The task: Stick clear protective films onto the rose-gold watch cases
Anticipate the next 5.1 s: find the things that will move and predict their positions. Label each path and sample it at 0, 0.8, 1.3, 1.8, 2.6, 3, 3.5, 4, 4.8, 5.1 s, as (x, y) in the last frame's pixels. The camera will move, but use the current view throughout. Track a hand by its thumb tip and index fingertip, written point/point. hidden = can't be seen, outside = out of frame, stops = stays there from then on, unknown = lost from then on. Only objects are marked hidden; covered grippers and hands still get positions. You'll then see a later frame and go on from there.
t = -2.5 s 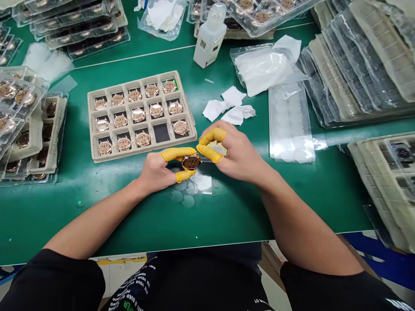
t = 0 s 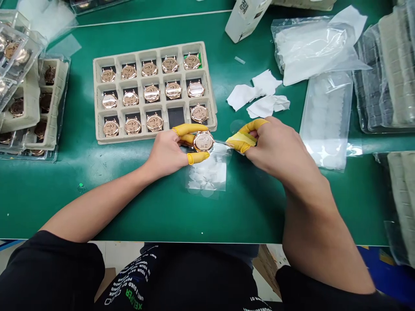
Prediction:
rose-gold watch case: (204, 142) (203, 141) (203, 142) (201, 142) (204, 139) (185, 103) (180, 111) (175, 117) stops
rose-gold watch case: (154, 124) (154, 124) (154, 124) (154, 124) (154, 124) (154, 124) (153, 123) (200, 140) (199, 137) (197, 137)
clear sheet of round protective films: (207, 171) (206, 175) (200, 180) (201, 181) (209, 172) (203, 178) (205, 182) (209, 174) (207, 172) (204, 177)
small yellow and white card: (240, 141) (230, 134) (206, 154) (207, 153) (249, 123) stops
small white wipe: (241, 96) (241, 96) (241, 96) (241, 96) (241, 96) (241, 96) (241, 96) (241, 96) (266, 79) (203, 138)
left hand: (207, 157)/(209, 130) (207, 159)/(208, 131) (208, 158)/(207, 132) (206, 158)/(205, 133) (208, 156)/(209, 128) (213, 167)/(213, 150) (210, 168)/(217, 161) (213, 160)/(208, 126) (204, 153)/(204, 127) (200, 154)/(205, 129)
right hand: (240, 142)/(247, 138) (221, 139)/(220, 137) (222, 151)/(208, 156) (223, 150)/(204, 155) (229, 130)/(233, 108) (194, 101)/(191, 99) (165, 125)/(162, 121) (192, 141)/(203, 115) (253, 90)/(256, 87) (206, 140)/(200, 139)

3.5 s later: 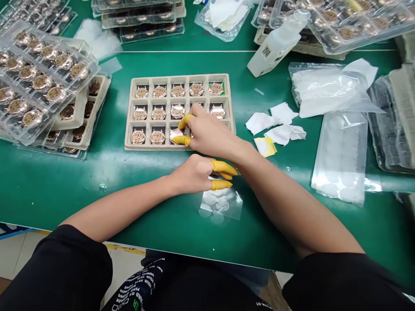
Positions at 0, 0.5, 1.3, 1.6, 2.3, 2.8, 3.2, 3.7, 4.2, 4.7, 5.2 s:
rose-gold watch case: (177, 136) (224, 158) (221, 155) (218, 154) (219, 157) (220, 156) (224, 157) (227, 164) (228, 163) (224, 159) (223, 160)
clear sheet of round protective films: (222, 197) (226, 190) (224, 188) (220, 192) (220, 192) (223, 191) (229, 186) (242, 200) (233, 193) (225, 195) (220, 200)
small white wipe: (259, 123) (259, 123) (286, 111) (227, 156) (242, 160) (240, 156) (264, 140) stops
left hand: (227, 185)/(235, 179) (232, 177)/(228, 145) (223, 169)/(224, 146) (219, 170)/(226, 147) (222, 171)/(226, 149) (221, 169)/(224, 147) (226, 172)/(228, 146) (227, 177)/(232, 154) (228, 179)/(233, 155) (228, 175)/(228, 148) (224, 174)/(229, 149)
right hand: (186, 138)/(184, 135) (218, 158)/(227, 135) (273, 119)/(276, 116) (228, 158)/(222, 156) (224, 156)/(228, 157) (225, 154)/(227, 154) (248, 145)/(251, 132) (247, 156)/(237, 146) (246, 159)/(245, 153) (254, 163)/(253, 163) (226, 164)/(228, 161)

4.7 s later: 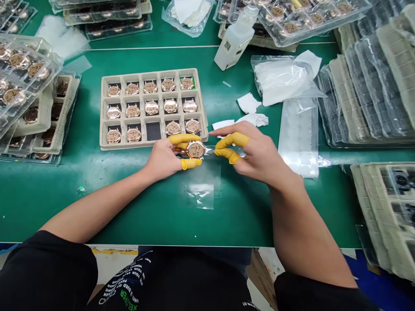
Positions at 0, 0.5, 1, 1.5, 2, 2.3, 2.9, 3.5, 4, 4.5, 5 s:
rose-gold watch case: (196, 150) (195, 151) (196, 152) (196, 151) (197, 150) (197, 150) (197, 150) (194, 151) (196, 151) (197, 151) (194, 120)
clear sheet of round protective films: (200, 184) (197, 189) (197, 188) (196, 187) (197, 185) (198, 185) (198, 185) (194, 188) (196, 189) (197, 187) (192, 190)
small yellow and white card: (236, 134) (236, 134) (236, 134) (236, 134) (236, 134) (241, 136) (266, 119) (210, 149) (202, 157) (236, 129) (236, 130)
small white wipe: (254, 120) (254, 120) (254, 120) (254, 120) (254, 120) (251, 125) (219, 144) stops
left hand: (201, 165)/(201, 140) (198, 165)/(202, 141) (199, 165)/(201, 142) (198, 164)/(201, 142) (200, 164)/(202, 142) (199, 164)/(201, 142) (199, 163)/(201, 141) (200, 164)/(199, 141) (197, 163)/(201, 142) (198, 163)/(200, 141) (205, 167)/(207, 152)
right hand: (222, 151)/(221, 152) (197, 155)/(200, 152) (195, 152)/(201, 151) (193, 152)/(202, 152) (241, 133)/(244, 129) (245, 147)/(251, 142) (245, 130)/(249, 112) (198, 156)/(209, 156) (214, 151)/(209, 161) (230, 131)/(233, 116) (191, 121)/(191, 113)

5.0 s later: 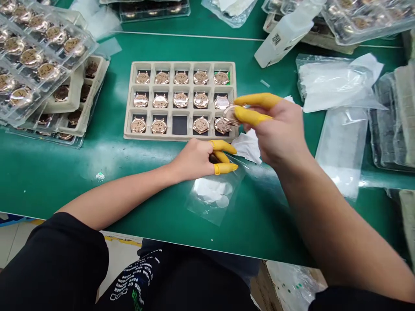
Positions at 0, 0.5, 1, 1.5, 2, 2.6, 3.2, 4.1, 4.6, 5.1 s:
rose-gold watch case: (231, 116) (204, 119) (182, 121) (182, 121) (182, 121) (178, 124) stops
rose-gold watch case: (159, 126) (158, 128) (207, 128) (226, 153) hidden hidden (226, 148) (226, 150) (222, 149) (222, 149)
small yellow and white card: (272, 133) (270, 133) (270, 133) (270, 133) (270, 133) (270, 133) (283, 132) (299, 128) stops
small white wipe: (248, 146) (248, 146) (248, 146) (248, 146) (248, 146) (248, 146) (248, 146) (243, 154) (235, 149) (237, 156)
left hand: (234, 169)/(236, 153) (228, 167)/(230, 161) (229, 167)/(228, 157) (228, 167)/(231, 143) (222, 163)/(226, 147) (222, 163)/(217, 157) (226, 163)/(230, 141) stops
right hand: (227, 117)/(227, 108) (174, 125)/(171, 123) (203, 119)/(210, 101) (221, 148)/(231, 138) (205, 134)/(199, 123) (195, 123)/(188, 130) (285, 130)/(286, 124) (242, 149)/(243, 147) (229, 149)/(229, 146) (229, 149)/(228, 147)

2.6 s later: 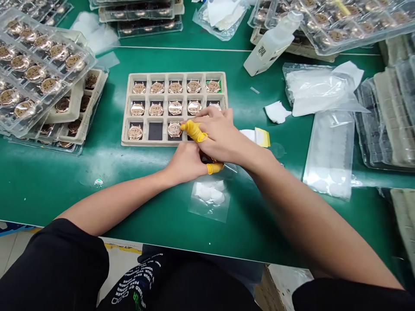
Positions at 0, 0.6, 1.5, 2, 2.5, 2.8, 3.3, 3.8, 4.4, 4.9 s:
small yellow and white card: (262, 137) (275, 135) (282, 134) stops
small white wipe: (243, 150) (243, 150) (236, 158) (228, 153) (230, 160) (285, 101) hidden hidden (236, 152) (239, 149)
left hand: (218, 167)/(213, 161) (221, 167)/(224, 145) stops
right hand: (189, 129)/(183, 136) (276, 134)/(277, 129) (235, 153)/(236, 151) (223, 154)/(223, 150) (223, 153)/(222, 152) (277, 88)/(279, 86) (289, 2)/(305, 13) outside/(307, 4) (225, 152)/(224, 150) (225, 150)/(226, 149)

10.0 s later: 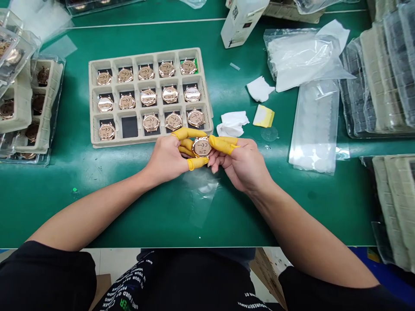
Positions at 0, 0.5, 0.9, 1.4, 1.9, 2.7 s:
right hand: (206, 141)/(211, 153) (198, 152)/(203, 149) (193, 150)/(202, 151) (190, 149)/(200, 150) (190, 150)/(200, 149) (191, 155)/(200, 151)

